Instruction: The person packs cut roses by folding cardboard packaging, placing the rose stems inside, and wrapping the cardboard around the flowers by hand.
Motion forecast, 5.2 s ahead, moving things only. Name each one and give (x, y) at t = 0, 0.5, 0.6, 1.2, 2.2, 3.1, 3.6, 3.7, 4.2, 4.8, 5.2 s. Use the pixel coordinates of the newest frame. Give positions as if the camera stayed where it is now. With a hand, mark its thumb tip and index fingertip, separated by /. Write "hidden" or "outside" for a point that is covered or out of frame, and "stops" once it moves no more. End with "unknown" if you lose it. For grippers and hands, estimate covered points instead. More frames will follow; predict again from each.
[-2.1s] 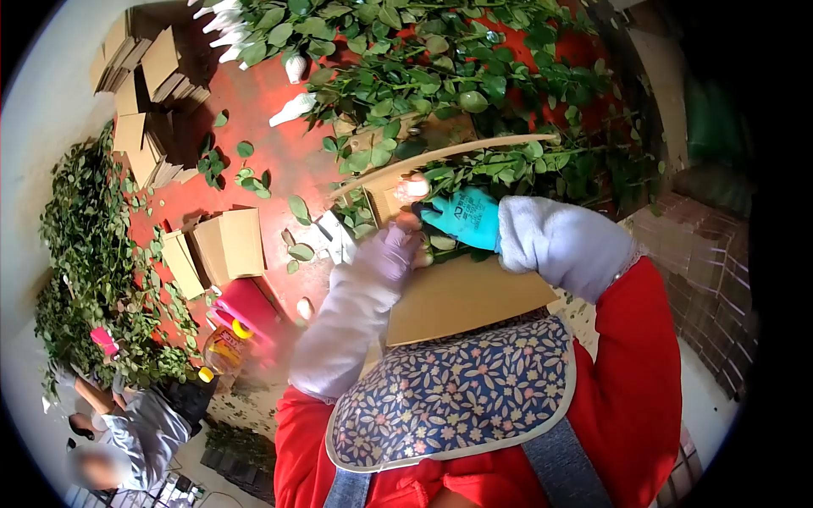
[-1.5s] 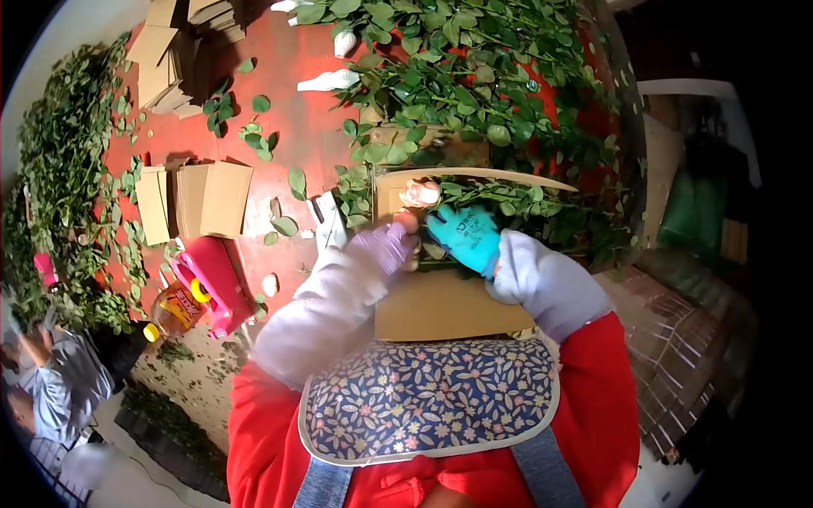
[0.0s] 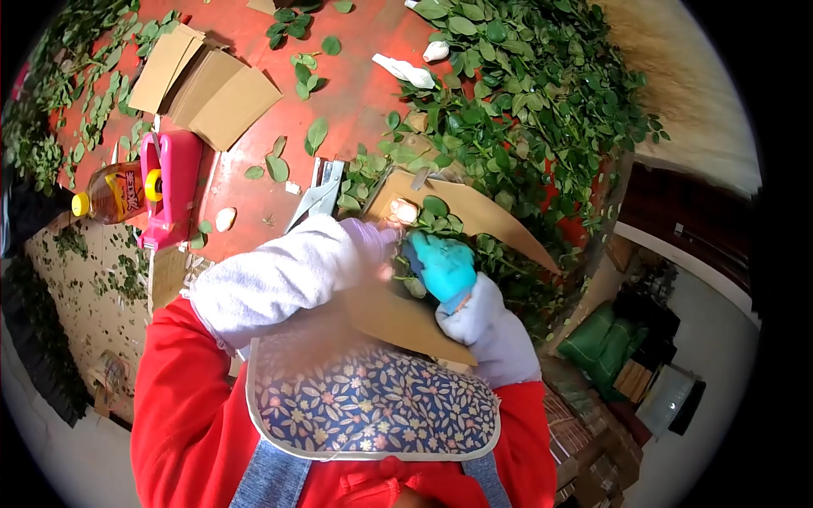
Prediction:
pink rose with leafy stem: (404, 212) (397, 213) (397, 213) (425, 224) (604, 402) hidden hidden hidden hidden hidden hidden
leafy rose with white-netted bud: hidden hidden hidden hidden (460, 111) (457, 110) (646, 147) (612, 128) (472, 103) (447, 67) (447, 67)
long-stemmed pink rose: (462, 104) (462, 104) (462, 104) (462, 104) (462, 104) (462, 104) (462, 104) (462, 104) (462, 104) (549, 154) (479, 251)
white foam bud sleeve: (404, 71) (404, 71) (404, 71) (404, 71) (404, 71) (404, 71) (404, 71) (404, 71) (404, 71) (470, 58) (407, 215)
left hand: (380, 271)/(384, 247) (392, 268)/(404, 259) (398, 263)/(410, 254) (399, 249)/(408, 229) (378, 253)/(387, 236) (386, 261)/(403, 239) (384, 262)/(406, 244) (400, 264)/(423, 247) (399, 265)/(416, 247) (389, 249)/(404, 231) (422, 251)/(429, 229)
right hand: (418, 254)/(417, 244) (424, 233)/(412, 206) (426, 233)/(412, 205) (422, 277)/(423, 257) (608, 426)/(614, 420) (495, 125)/(488, 110) (652, 159)/(653, 141) (625, 169)/(630, 155) (498, 132)/(503, 116) (563, 199)/(567, 183) (519, 281)/(513, 264)

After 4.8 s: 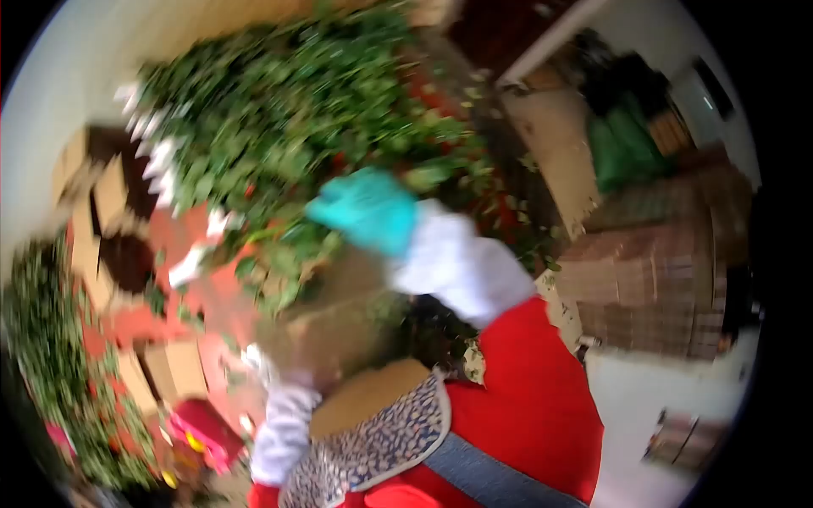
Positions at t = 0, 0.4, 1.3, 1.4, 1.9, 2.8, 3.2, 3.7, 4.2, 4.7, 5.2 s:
long-stemmed pink rose: (280, 235) (330, 335) (314, 316) (308, 314) (302, 318) (299, 322) (289, 329) hidden hidden hidden hidden
white foam bud sleeve: (188, 267) (279, 360) (300, 320) (290, 327) (250, 334) (243, 404) stops
left hand: (329, 358)/(325, 338) (330, 351)/(323, 332) (323, 368)/(325, 351) (298, 355)/(295, 340) (233, 359)/(228, 349) (330, 340)/(329, 331) (317, 334)/(316, 319) (301, 335)/(308, 338) (306, 357)/(308, 338) (303, 333)/(300, 312) (308, 332)/(311, 313)
right hand: (334, 232)/(328, 213) (392, 309)/(369, 308) (338, 316)/(321, 298) (342, 317)/(323, 300) (344, 317)/(323, 302) (333, 313)/(312, 302) (322, 316)/(312, 301) (335, 325)/(322, 312) (322, 320)/(317, 313) (335, 323)/(310, 307) (337, 338)/(336, 331)

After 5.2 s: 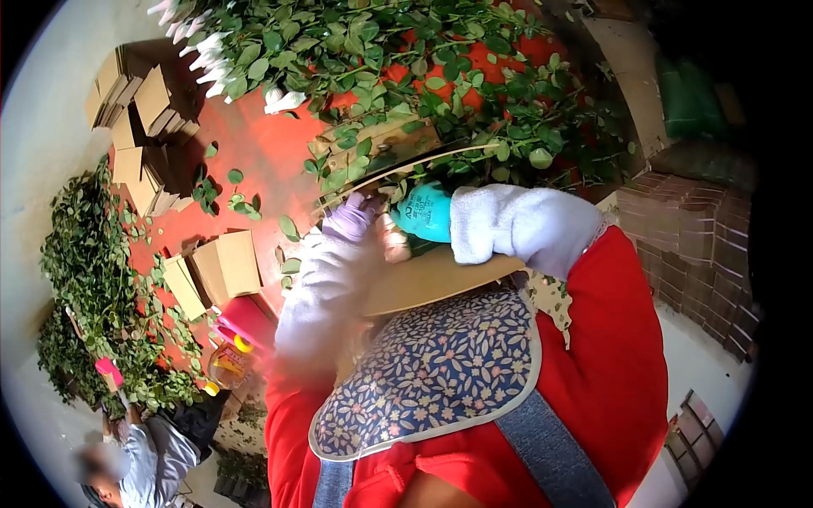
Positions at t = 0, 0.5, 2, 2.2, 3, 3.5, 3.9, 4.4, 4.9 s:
large corrugated cardboard sheet: hidden hidden (554, 199) (561, 205) (542, 45) (413, 144) (392, 145) stops
left hand: (376, 216)/(382, 192) (396, 236)/(384, 205) (475, 199)/(459, 187) (478, 208)/(462, 198) (327, 271)/(340, 235) (376, 244)/(380, 238) (385, 252)/(378, 253) (288, 246)/(273, 243) (231, 275)/(208, 273)
right hand: (408, 225)/(407, 218) (413, 212)/(410, 206) (573, 178)/(579, 174) (577, 183)/(582, 180) (559, 158)/(548, 139) (502, 214)/(481, 201) (415, 222)/(376, 192) (416, 240)/(375, 203) (418, 239)/(378, 203)

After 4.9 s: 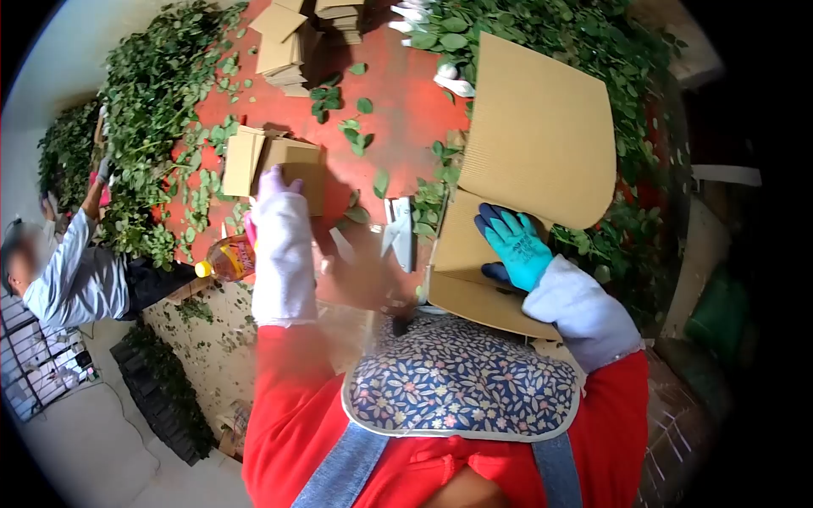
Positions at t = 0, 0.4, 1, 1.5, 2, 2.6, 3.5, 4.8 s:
large corrugated cardboard sheet: (523, 184) (522, 179) (517, 174) (528, 168) (532, 169) (517, 178) (518, 172) (518, 198)
small cardboard rectangle: (295, 175) (425, 221) (475, 233) (469, 231) (473, 242) (478, 245) (475, 257) (487, 258)
bunch of white-netted roses: hidden hidden hidden hidden hidden hidden (556, 17) outside
left hand: (298, 183)/(278, 166) (408, 228)/(413, 209) (464, 232)/(464, 223) (441, 222)/(430, 213) (471, 238)/(472, 209) (465, 254)/(465, 211) (467, 262)/(460, 228) (476, 231)/(470, 224)
right hand: (489, 269)/(482, 220) (489, 265)/(480, 223) (488, 262)/(486, 225) (481, 257)/(479, 217) (486, 260)/(488, 219) (532, 221)/(527, 181) (551, 32)/(550, 24) (525, 1)/outside

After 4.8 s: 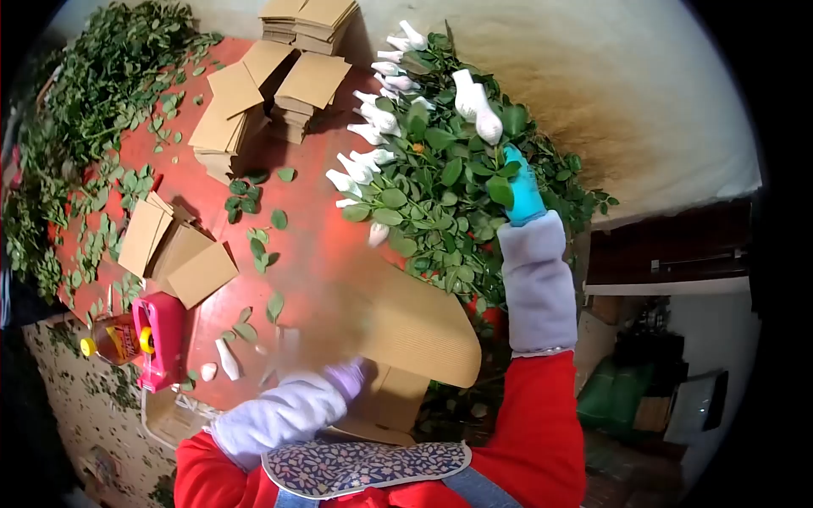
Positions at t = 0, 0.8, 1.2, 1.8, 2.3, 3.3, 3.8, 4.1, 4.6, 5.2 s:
bunch of white-netted roses: (495, 165) (410, 192) (453, 191) (478, 212) (591, 392) (409, 407) (408, 407) (398, 413) (398, 414) (405, 413)
left hand: (361, 367)/(356, 358) (359, 366)/(355, 356) (360, 365)/(354, 353) (359, 364)/(353, 358) (357, 371)/(366, 348) (353, 408)/(370, 369) (353, 412)/(357, 358) (358, 410)/(362, 371) (344, 403)/(373, 360) (369, 386)/(362, 366)
right hand: (479, 165)/(478, 154) (405, 193)/(413, 192) (470, 188)/(457, 176) (493, 218)/(483, 203) (560, 396)/(561, 361) (425, 406)/(420, 394) (421, 400)/(412, 382) (408, 408)/(401, 397) (410, 400)/(397, 385) (421, 391)/(419, 367)

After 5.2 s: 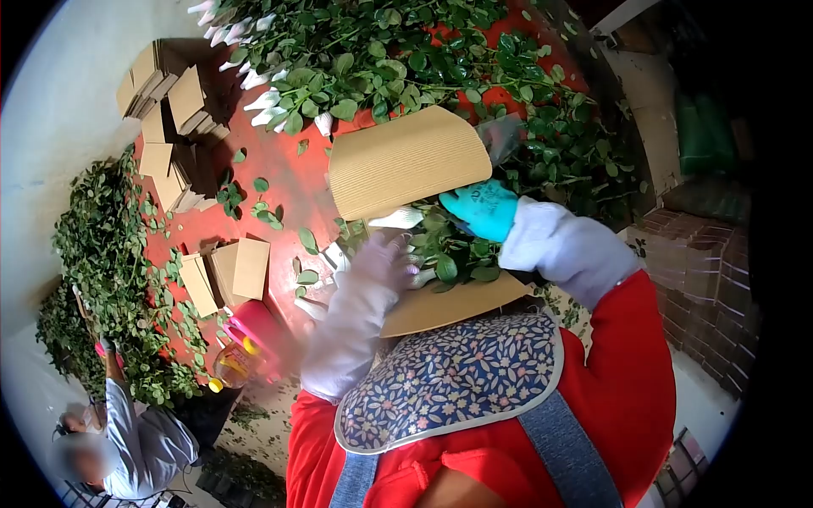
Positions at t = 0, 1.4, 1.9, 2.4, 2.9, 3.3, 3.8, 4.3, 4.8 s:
bunch of white-netted roses: (457, 248) (477, 243) (473, 251) (419, 272) stops
peach rose with leafy stem: (362, 95) (377, 85) (296, 55) (446, 210) (393, 227) (400, 225) (395, 222) (394, 227) (386, 239)
white foam bud sleeve: hidden hidden (173, 124) (385, 222) (385, 224) (396, 222) (390, 223) (374, 228) (376, 239)
left hand: (409, 244)/(401, 231) (400, 266)/(404, 246) (404, 274)/(404, 242) (408, 271)/(402, 239) (402, 270)/(400, 236) (404, 278)/(403, 244) (390, 227)/(381, 221) (384, 226)/(376, 225) (386, 243)/(382, 245)
right hand: (466, 215)/(446, 194) (445, 90)/(441, 83) (468, 30)/(451, 19) (570, 149)/(561, 144) (426, 232)/(412, 209) (425, 224)/(429, 210) (428, 217)/(426, 201) (426, 223)/(416, 195) (432, 240)/(424, 222)

